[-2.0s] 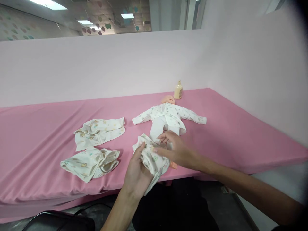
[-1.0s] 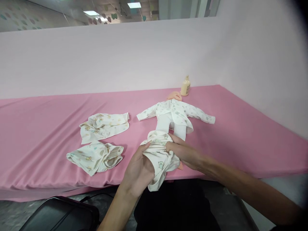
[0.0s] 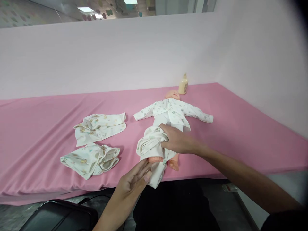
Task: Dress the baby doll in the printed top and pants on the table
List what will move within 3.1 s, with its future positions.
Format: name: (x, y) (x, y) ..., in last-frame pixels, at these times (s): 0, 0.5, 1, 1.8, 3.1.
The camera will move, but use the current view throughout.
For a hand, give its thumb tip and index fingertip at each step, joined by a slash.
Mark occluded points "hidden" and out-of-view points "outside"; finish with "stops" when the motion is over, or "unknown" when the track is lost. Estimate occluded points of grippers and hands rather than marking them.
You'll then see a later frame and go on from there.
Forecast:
white printed baby pants: (154, 148) (159, 147) (159, 144) (156, 148) (152, 149)
left hand: (151, 171)/(151, 158) (159, 165)/(148, 148) (155, 159)/(145, 150) (150, 158)/(145, 152) (145, 159)/(141, 150)
right hand: (165, 143)/(164, 137) (170, 157)/(173, 150) (171, 147)/(172, 147) (167, 150)/(172, 150) (164, 154)/(169, 151)

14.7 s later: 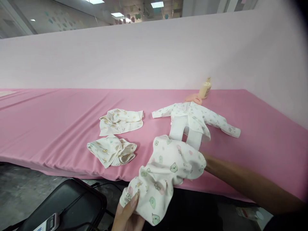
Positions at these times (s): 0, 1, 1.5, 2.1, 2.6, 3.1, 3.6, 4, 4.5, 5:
white printed baby pants: hidden (179, 167) (171, 165) (165, 165) (165, 166) (174, 170) (179, 163) (182, 160) (184, 162) (186, 160)

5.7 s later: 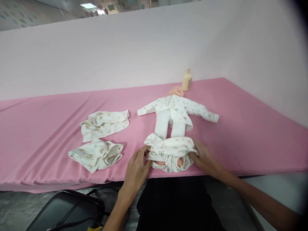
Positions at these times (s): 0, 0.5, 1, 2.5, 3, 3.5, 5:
white printed baby pants: (170, 152) (170, 151) (171, 146) (173, 144) (171, 142) (174, 134) (176, 136)
baby doll in printed top: (173, 114) (173, 114) (173, 114) hidden hidden (172, 107) (174, 108)
left hand: (148, 158)/(149, 148) (160, 162)/(155, 142) (151, 148)/(152, 136) unknown
right hand: (189, 151)/(187, 146) (180, 162)/(182, 142) (187, 152)/(180, 138) (163, 127)/(169, 130) (158, 124)/(171, 125) (168, 97)/(171, 99) (160, 122)/(161, 124)

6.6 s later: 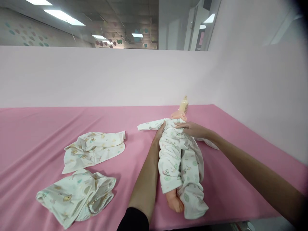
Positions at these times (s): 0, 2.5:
right hand: (184, 132)/(174, 129) (167, 128)/(167, 127)

